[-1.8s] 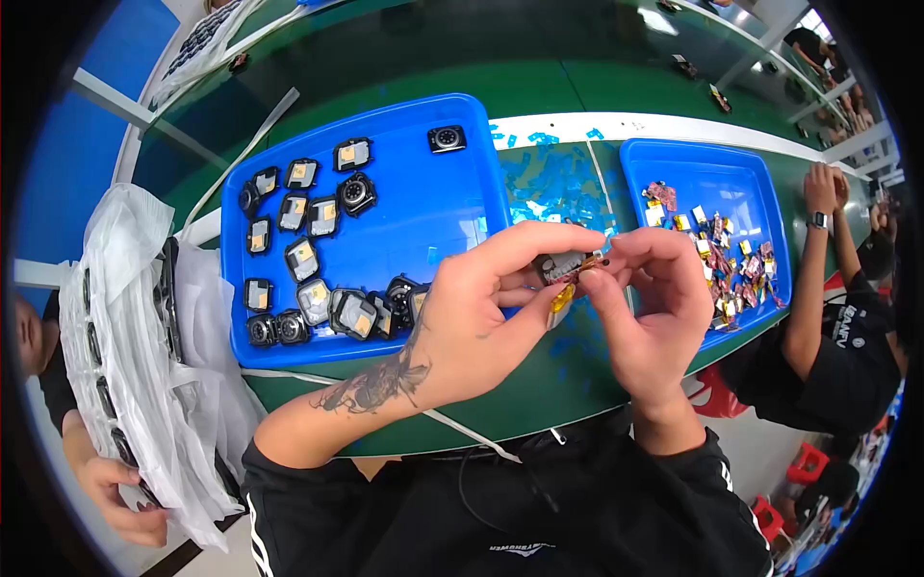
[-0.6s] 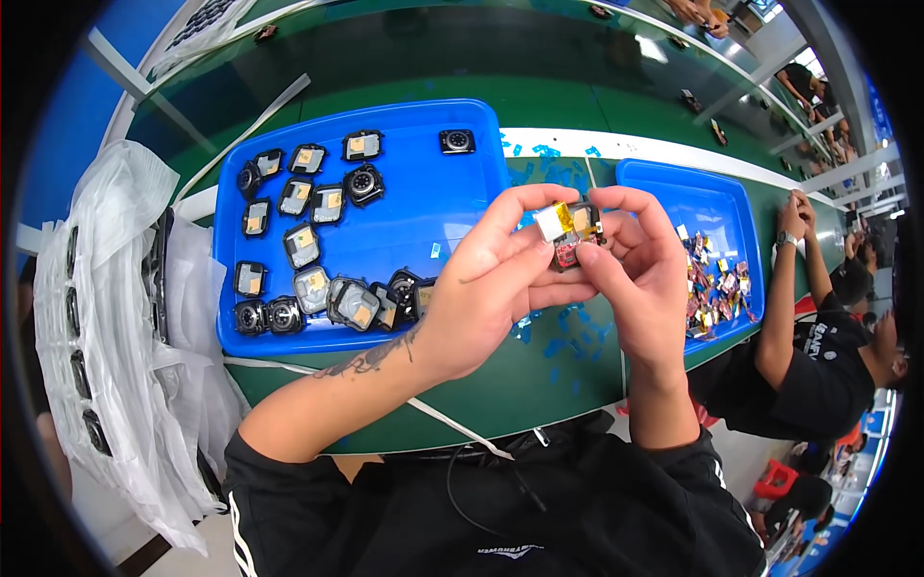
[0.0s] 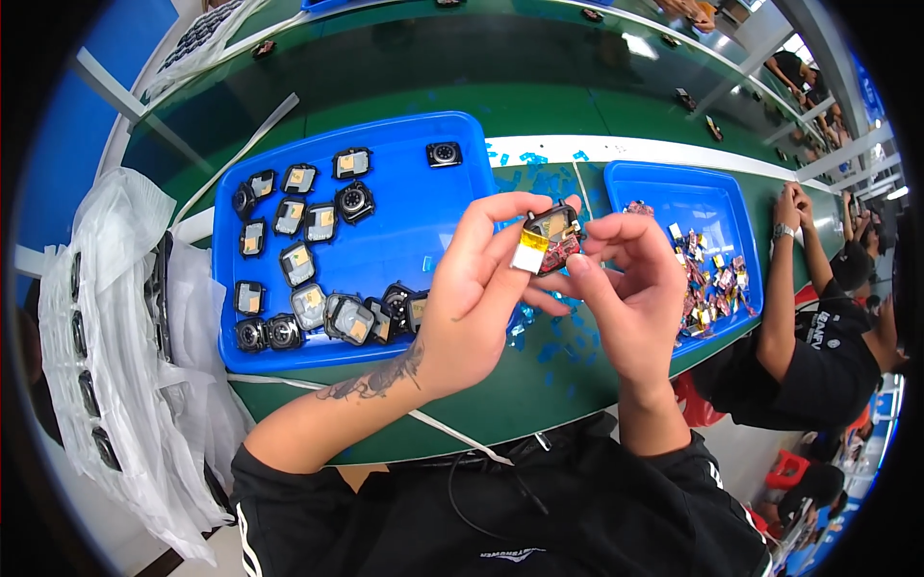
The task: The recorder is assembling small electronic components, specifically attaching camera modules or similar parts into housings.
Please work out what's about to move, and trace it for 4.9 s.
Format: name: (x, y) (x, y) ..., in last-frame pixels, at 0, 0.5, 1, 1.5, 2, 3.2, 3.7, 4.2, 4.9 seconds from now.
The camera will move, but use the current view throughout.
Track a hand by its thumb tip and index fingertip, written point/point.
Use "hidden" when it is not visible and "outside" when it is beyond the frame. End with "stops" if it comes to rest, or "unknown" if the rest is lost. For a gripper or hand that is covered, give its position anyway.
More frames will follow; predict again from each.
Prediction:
black watch housing with circuit board and battery: (549, 238) (550, 238) (557, 238) (557, 234) (545, 236) (550, 234) (525, 236) (526, 97) (598, 98)
black watch housing: (354, 202) (354, 202) (354, 202) (354, 202) (354, 202) (354, 202) (354, 202) (401, 209) (491, 225)
left hand: (528, 248)/(542, 202) (529, 260)/(541, 209) (531, 257)/(533, 203) (534, 261)/(536, 199) (542, 265)/(532, 202) (541, 269)/(542, 205) (525, 257)/(519, 211) (379, 221)/(366, 170) (497, 223)/(496, 201)
right hand: (569, 262)/(587, 227) (563, 264)/(585, 241) (575, 270)/(580, 252) (559, 256)/(574, 251) (549, 257)/(573, 225) (571, 254)/(575, 251) (534, 254)/(566, 230) (528, 106)/(549, 86) (568, 271)/(563, 250)

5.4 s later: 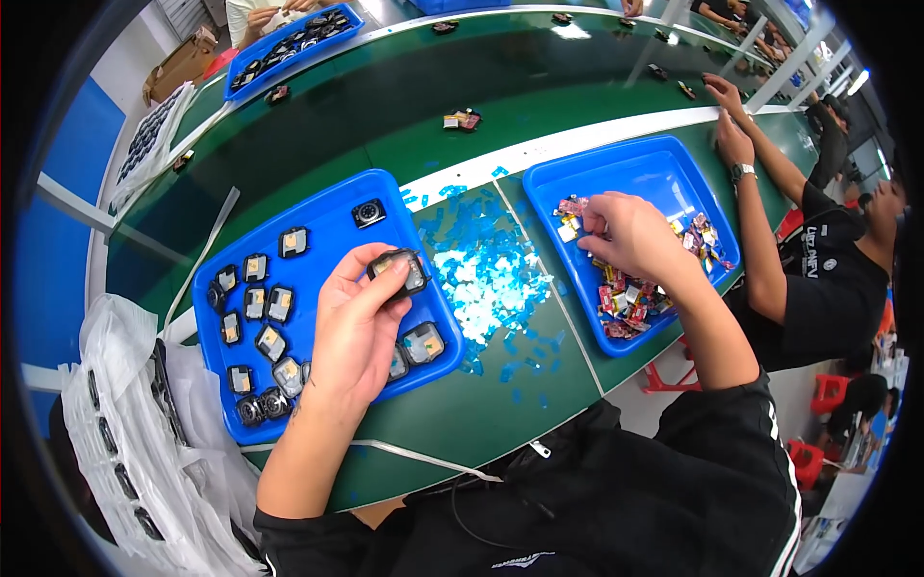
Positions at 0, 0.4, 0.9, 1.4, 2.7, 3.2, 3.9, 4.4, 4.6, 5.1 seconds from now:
black watch housing: (397, 274) (398, 264) (432, 297) (436, 303) (394, 284) (374, 298) (393, 290) (411, 298) (388, 283) (406, 303)
red circuit board with battery: hidden (525, 203) (432, 360) (477, 342) (420, 318) (383, 332) (424, 318) (440, 320) (441, 302) (446, 317)
left hand: (396, 264)/(394, 241) (414, 263)/(424, 233) (498, 343)/(491, 319) (476, 338)/(475, 323) (440, 286)/(434, 219) (449, 288)/(454, 230) (454, 296)/(456, 235) (458, 299)/(466, 244) (435, 277)/(429, 218) (453, 306)/(472, 283)
right hand: (589, 244)/(596, 229) (626, 185)/(623, 180) (518, 316)/(526, 311) (510, 304)/(512, 315) (485, 292)/(466, 277) (468, 274)/(472, 263) (469, 272)/(471, 264) (479, 270)/(496, 269) (490, 267)/(498, 235) (503, 285)/(507, 270)

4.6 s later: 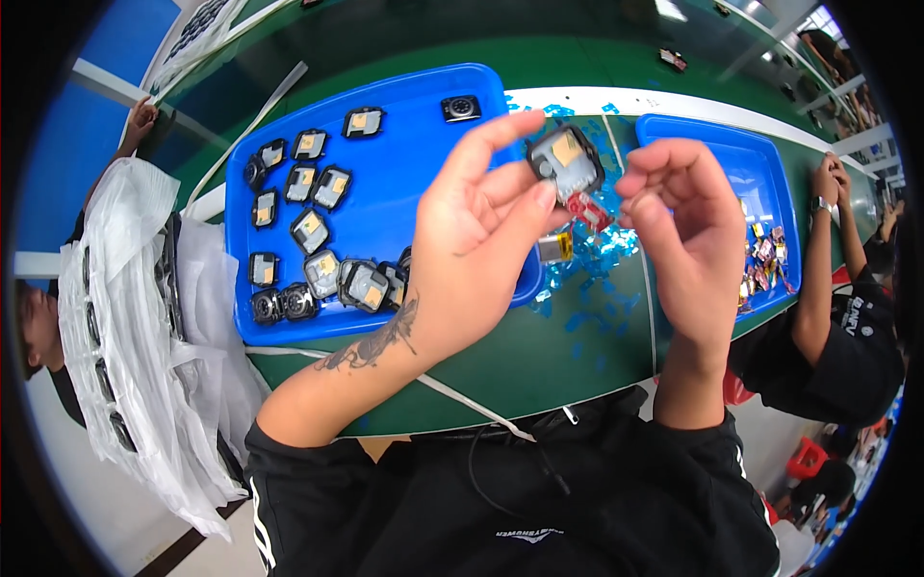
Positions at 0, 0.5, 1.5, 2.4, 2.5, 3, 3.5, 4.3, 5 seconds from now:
black watch housing: (564, 163) (583, 197) (588, 186) (531, 195) (432, 200) (580, 48) (640, 39) stops
black watch housing: (331, 186) (331, 186) (331, 186) (331, 186) (331, 186) (378, 173) (465, 155) (503, 158) (491, 145)
red circuit board with battery: (580, 219) (600, 238) (589, 221) (524, 207) (426, 213) (564, 42) (630, 33) stops
red circuit board with battery: (665, 166) (665, 166) (665, 166) (665, 166) (665, 166) (665, 166) (665, 166) (674, 185) (721, 159)
left hand: (554, 192)/(554, 126) (558, 232)/(595, 211) (574, 246)/(589, 182) (555, 228)/(553, 154) (552, 218)/(547, 145) (353, 196)/(335, 169) (479, 142)/(496, 135) (514, 173)/(536, 137) (539, 178)/(548, 159)
right hand: (616, 201)/(632, 169) (623, 226)/(631, 210) (610, 218)/(642, 202) (565, 223)/(587, 179) (567, 214)/(583, 167) (579, 61)/(600, 49) (674, 166)/(676, 154) (669, 165)/(677, 167) (721, 160)/(725, 136)

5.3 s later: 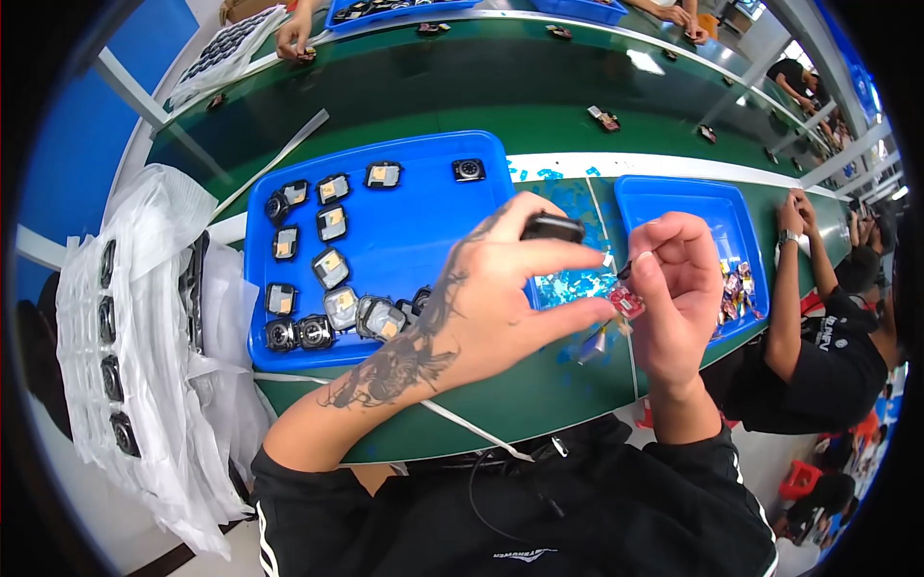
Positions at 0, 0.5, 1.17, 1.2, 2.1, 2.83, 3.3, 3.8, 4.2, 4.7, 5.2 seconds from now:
black watch housing: (553, 229) (545, 242) (557, 264) (559, 268) (560, 262) (575, 281) (561, 270) (588, 239) (591, 236) (604, 252) (594, 236)
red circuit board with battery: (621, 306) (575, 305) (592, 282) (594, 282) (591, 312) (619, 292) (603, 293) (591, 269) (595, 275) (596, 295) (592, 275)
left hand: (590, 312)/(599, 259) (569, 298)/(576, 279) (546, 287)/(562, 271) (544, 288)/(560, 273) (572, 311)/(572, 299) (570, 312)/(584, 296) (568, 295)/(582, 269) (560, 273)/(564, 206) (566, 277)/(574, 217) (568, 291)/(583, 236) (560, 262)/(571, 225)
right hand: (635, 260)/(648, 224) (610, 271)/(610, 250) (593, 266)/(580, 283) (594, 266)/(581, 282) (619, 288)/(609, 283) (601, 264)/(605, 261) (596, 283)/(595, 266) (585, 269)/(587, 251) (581, 264)/(587, 254) (582, 270)/(602, 269) (598, 285)/(602, 264)

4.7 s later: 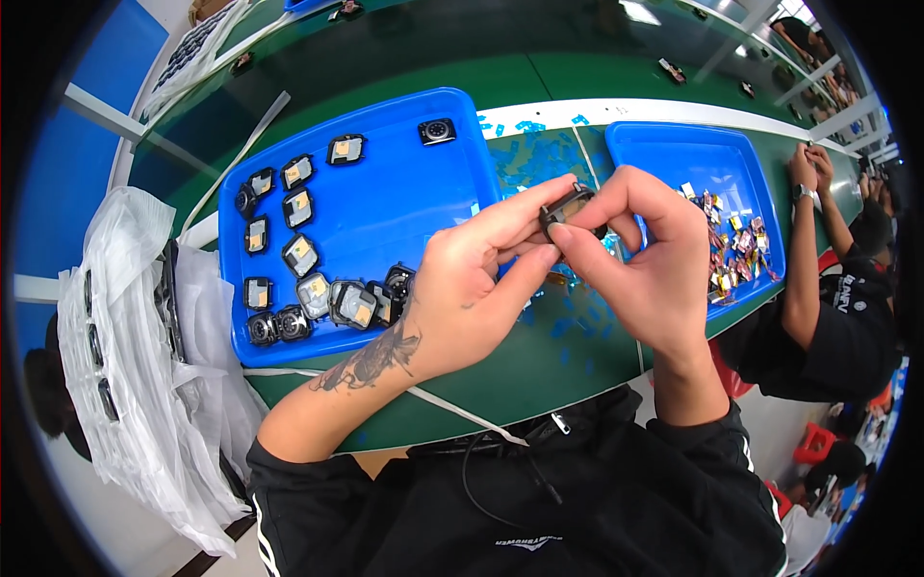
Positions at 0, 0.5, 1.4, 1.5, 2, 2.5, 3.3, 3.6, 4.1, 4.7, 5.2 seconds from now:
black watch housing: (572, 213) (554, 192) (561, 234) (562, 235) (563, 231) (559, 240) (576, 120) (534, 64) (579, 53) stops
black watch housing: (345, 150) (345, 150) (345, 150) (345, 150) (345, 150) (345, 150) (345, 150) (345, 150) (335, 154) (483, 188) (506, 187)
red circuit board with battery: (560, 274) (562, 244) (590, 270) (588, 275) (583, 271) (568, 261) (565, 168) (538, 75) (588, 60) stops
left hand: (550, 259)/(566, 191) (535, 225)/(547, 180) (557, 267)/(569, 246) (556, 261)/(564, 248) (559, 265)/(577, 244) (554, 263)/(574, 216) (523, 204)/(539, 161) unknown
right hand: (566, 233)/(590, 230) (587, 248)/(590, 224) (599, 232)/(602, 238) (608, 232)/(610, 241) (589, 252)/(608, 217) (589, 256)/(611, 217) (567, 153)/(565, 108) (540, 70)/(550, 58) (353, 178)/(357, 157) (615, 199)/(612, 178) (724, 259)/(726, 246)

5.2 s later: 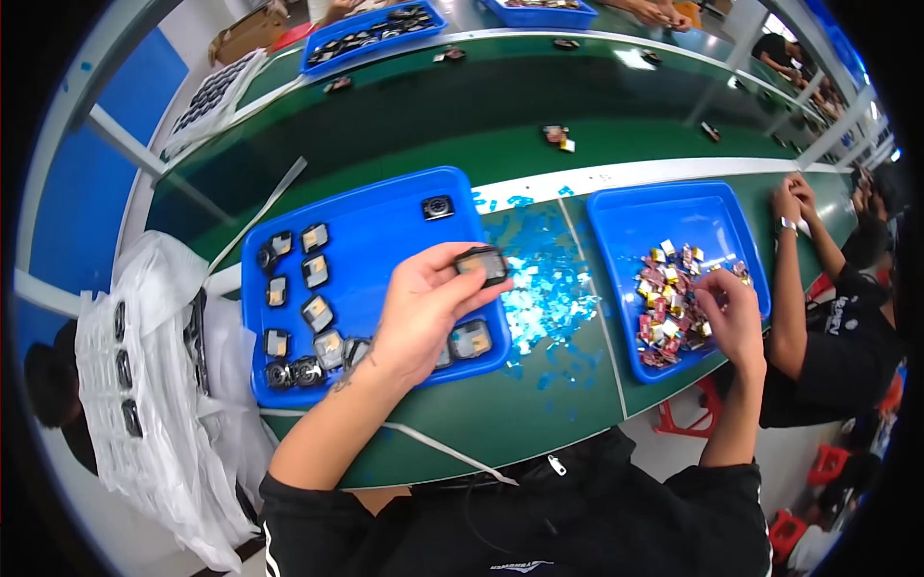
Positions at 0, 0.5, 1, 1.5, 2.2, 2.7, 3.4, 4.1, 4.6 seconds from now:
black watch housing: (481, 267) (474, 294) (507, 351) (501, 344) (499, 338) (494, 332) (504, 317) (542, 294) (511, 292)
red circuit board with battery: hidden (683, 289) (547, 340) (547, 327) (543, 319) (538, 324) (605, 352) (543, 331) (574, 329)
left hand: (485, 269)/(489, 247) (477, 287)/(488, 250) (544, 354)/(545, 342) (539, 340)/(542, 329) (534, 331)/(543, 320) (532, 321)/(543, 313) (512, 306)/(512, 269) (518, 323)/(523, 300) (507, 291)/(520, 276)
right hand: (699, 302)/(700, 290) (693, 284)/(703, 253) (560, 334)/(556, 279) (553, 320)/(568, 308) (552, 310)/(561, 303) (569, 317)/(568, 300) (624, 328)/(628, 315) (544, 331)/(553, 318) (572, 336)/(583, 319)

